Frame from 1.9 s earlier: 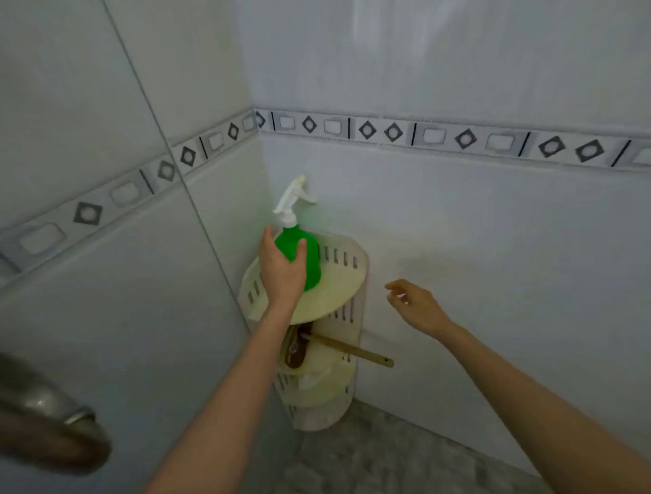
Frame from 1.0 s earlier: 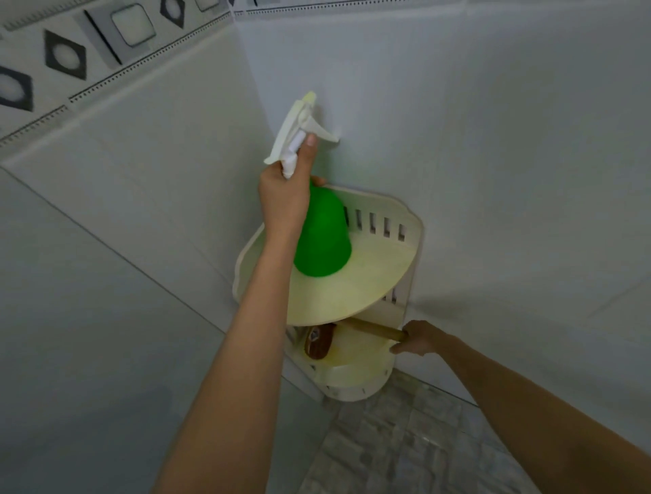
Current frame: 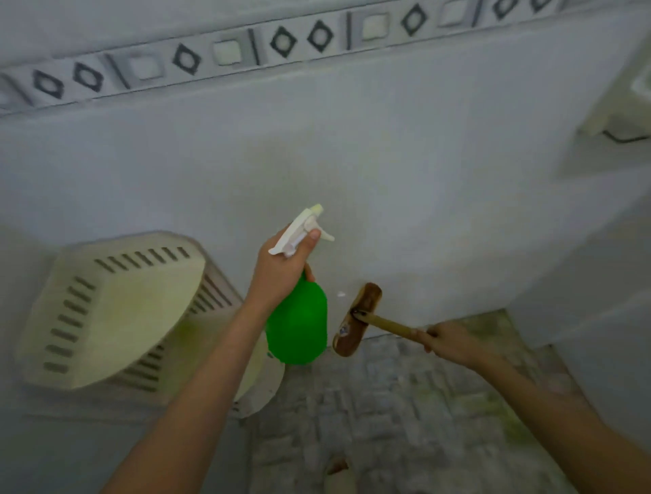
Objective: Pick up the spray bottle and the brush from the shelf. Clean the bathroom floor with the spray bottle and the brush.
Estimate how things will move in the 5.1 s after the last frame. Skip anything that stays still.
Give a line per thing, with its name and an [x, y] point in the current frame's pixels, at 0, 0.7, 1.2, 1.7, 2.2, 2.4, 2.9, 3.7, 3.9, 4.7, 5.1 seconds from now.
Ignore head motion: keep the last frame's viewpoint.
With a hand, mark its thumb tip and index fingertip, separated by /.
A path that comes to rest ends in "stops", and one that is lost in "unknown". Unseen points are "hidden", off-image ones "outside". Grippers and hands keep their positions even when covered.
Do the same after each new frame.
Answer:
green spray bottle: [299, 309] [489, 389] [441, 390] [430, 408] [428, 407] [426, 406] [427, 405] [418, 378] [417, 371] [419, 364] [421, 362]
wooden-handled scrub brush: [370, 319] [595, 399] [551, 414] [540, 418] [533, 424] [517, 434] [515, 423] [479, 377] [476, 367] [460, 344] [474, 348]
left hand: [314, 232]/[315, 228] [536, 354]/[537, 356] [485, 385]/[480, 390] [473, 397]/[460, 404] [472, 401]/[460, 406] [472, 399]/[455, 403] [473, 395]/[459, 400] [455, 356]/[448, 365] [448, 344]/[446, 350] [446, 335]/[444, 340] [443, 330]/[445, 338]
right hand: [412, 328]/[430, 354] [616, 441]/[601, 460] [558, 433]/[546, 444] [542, 436]/[550, 435] [537, 445]/[535, 418] [523, 454]/[521, 427] [519, 443]/[517, 418] [488, 392]/[482, 374] [487, 379]/[478, 365] [475, 350]/[470, 344] [487, 352]/[484, 346]

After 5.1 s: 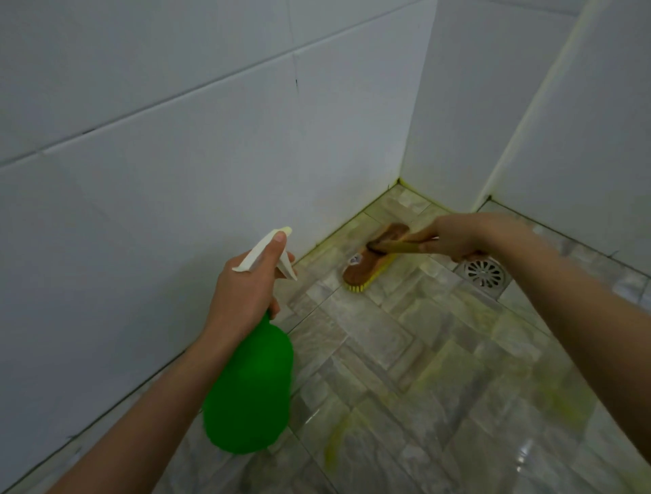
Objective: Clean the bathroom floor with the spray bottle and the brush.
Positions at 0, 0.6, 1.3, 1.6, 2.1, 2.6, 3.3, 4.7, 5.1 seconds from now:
green spray bottle: [257, 364] [270, 344] [281, 335] [294, 330] [305, 331] [298, 342] [274, 337] [284, 358] [300, 358]
wooden-handled scrub brush: [386, 247] [396, 218] [410, 208] [417, 208] [421, 206] [425, 214] [367, 222] [410, 212] [443, 227]
left hand: [280, 228]/[299, 248] [293, 211]/[312, 232] [302, 207]/[321, 225] [315, 209]/[330, 229] [331, 209]/[344, 229] [310, 208]/[335, 230] [280, 205]/[304, 217] [295, 221]/[319, 237] [315, 219]/[337, 237]
right hand: [415, 243]/[401, 239] [425, 212]/[414, 206] [439, 193]/[429, 188] [447, 193]/[436, 188] [446, 198]/[440, 196] [449, 207]/[446, 204] [406, 236]/[392, 221] [447, 210]/[434, 203] [477, 216]/[466, 210]

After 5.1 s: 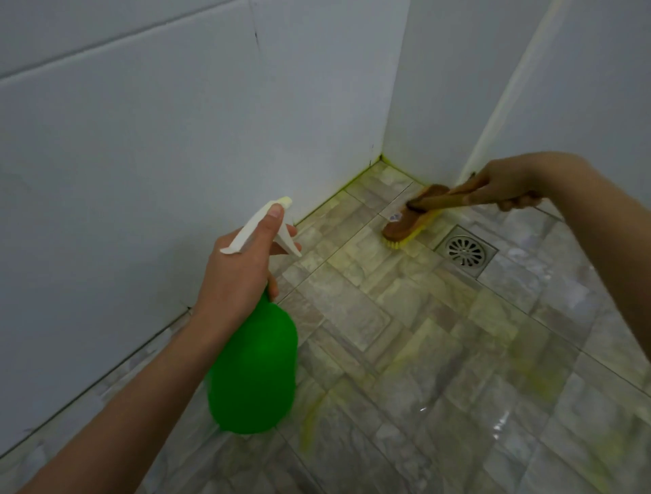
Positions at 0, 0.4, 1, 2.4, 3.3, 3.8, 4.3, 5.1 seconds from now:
green spray bottle: [260, 344] [268, 346] [252, 356] [104, 474] outside outside [168, 462] [208, 379]
wooden-handled scrub brush: [423, 205] [442, 213] [398, 206] [276, 273] [202, 327] [303, 318] [344, 274] [355, 204]
left hand: [276, 193]/[302, 213] [286, 197]/[310, 210] [262, 201]/[291, 220] [107, 287]/[149, 300] [87, 343]/[133, 359] [119, 332]/[159, 349] [193, 291]/[219, 306] [227, 238]/[252, 259]
right hand: [458, 192]/[448, 187] [473, 200]/[462, 197] [426, 203]/[417, 195] [298, 278]/[292, 270] [238, 332]/[219, 315] [343, 317]/[325, 313] [365, 268]/[365, 270] [387, 215]/[382, 210]

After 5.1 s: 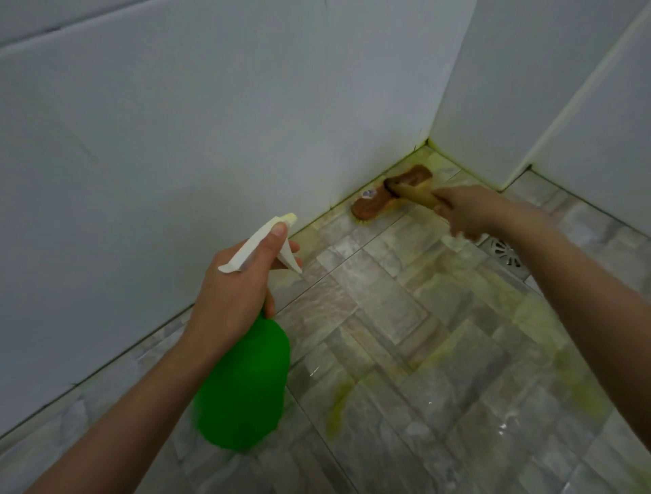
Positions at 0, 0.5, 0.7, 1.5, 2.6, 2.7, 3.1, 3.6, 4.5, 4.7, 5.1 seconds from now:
green spray bottle: [252, 361] [269, 328] [270, 324] [279, 314] [315, 332] [319, 335] [287, 368] [170, 461] outside outside outside
wooden-handled scrub brush: [401, 190] [412, 169] [396, 180] [438, 169] [470, 201] [450, 182] [425, 203] [330, 241] [230, 316] [249, 344] [361, 401]
left hand: [278, 217]/[300, 242] [293, 191]/[316, 218] [295, 186]/[316, 213] [299, 182]/[319, 206] [348, 202]/[368, 220] [352, 206]/[374, 223] [316, 221]/[341, 243] [203, 276]/[237, 290] [13, 482]/[87, 490] [51, 480]/outside outside
right hand: [436, 205]/[430, 199] [431, 185]/[458, 207] [425, 190]/[457, 210] [463, 182]/[497, 200] [495, 212]/[532, 234] [467, 195]/[498, 215] [445, 217]/[468, 232] [353, 254]/[387, 267] [256, 331]/[295, 345] [277, 365]/[317, 393] [395, 439]/outside

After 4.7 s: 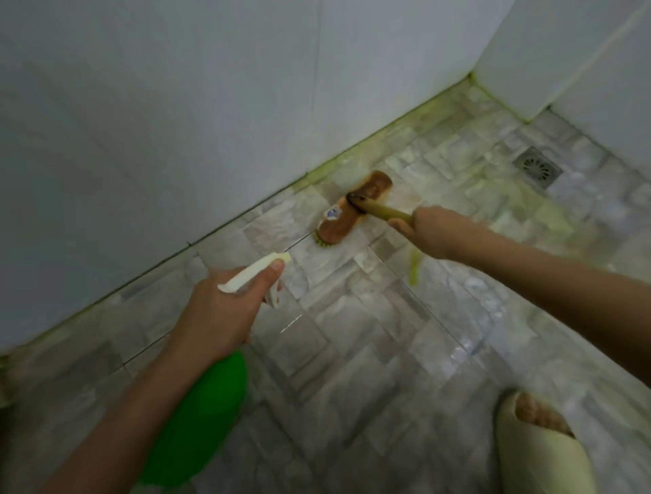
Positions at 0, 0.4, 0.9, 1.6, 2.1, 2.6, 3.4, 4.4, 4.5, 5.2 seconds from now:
green spray bottle: [209, 392] [265, 426] [299, 411] [307, 397] [314, 382] [335, 359] [464, 394] [550, 401] [551, 402] [563, 430]
wooden-handled scrub brush: [363, 205] [474, 228] [504, 261] [460, 265] [446, 236] [480, 211] [549, 272] [635, 260] [628, 310] outside
left hand: [276, 253]/[273, 293] [348, 306]/[339, 343] [377, 286]/[355, 327] [371, 255]/[371, 293] [365, 245]/[368, 279] [435, 232]/[421, 275] [512, 254]/[499, 289] [639, 287]/[565, 315] [633, 288]/[568, 319] [642, 331]/[620, 358]
right hand: [389, 219]/[423, 238] [501, 248]/[538, 292] [523, 281]/[547, 320] [480, 288]/[465, 283] [468, 258]/[451, 256] [500, 236]/[488, 240] [562, 301]/[568, 324] [648, 289]/[626, 284] [640, 345]/[625, 362] outside

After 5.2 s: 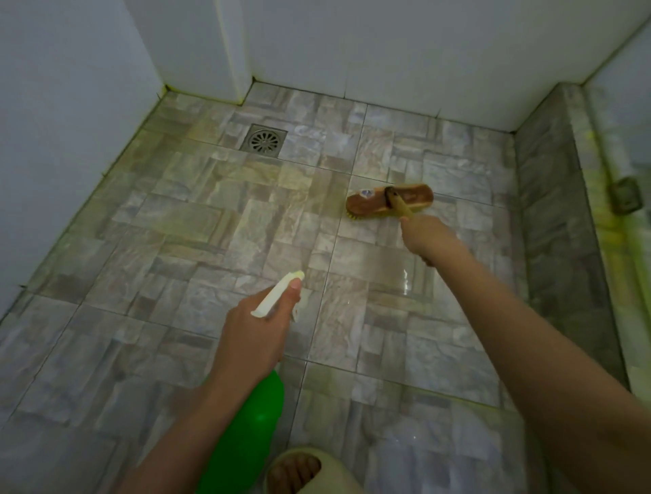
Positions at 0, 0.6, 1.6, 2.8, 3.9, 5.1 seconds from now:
green spray bottle: [254, 409] [279, 421] [301, 397] [158, 449] [137, 436] [186, 335]
wooden-handled scrub brush: [396, 202] [432, 228] [472, 308] [421, 394] [324, 284] [348, 242]
left hand: [291, 279]/[301, 304] [340, 296]/[318, 339] [348, 274]/[349, 308] [272, 361]/[265, 387] [227, 314]/[210, 360] [256, 216]/[247, 265]
right hand: [408, 220]/[401, 205] [436, 252]/[435, 273] [479, 336]/[484, 355] [447, 440]/[472, 465] [335, 312]/[356, 326] [356, 254]/[366, 278]

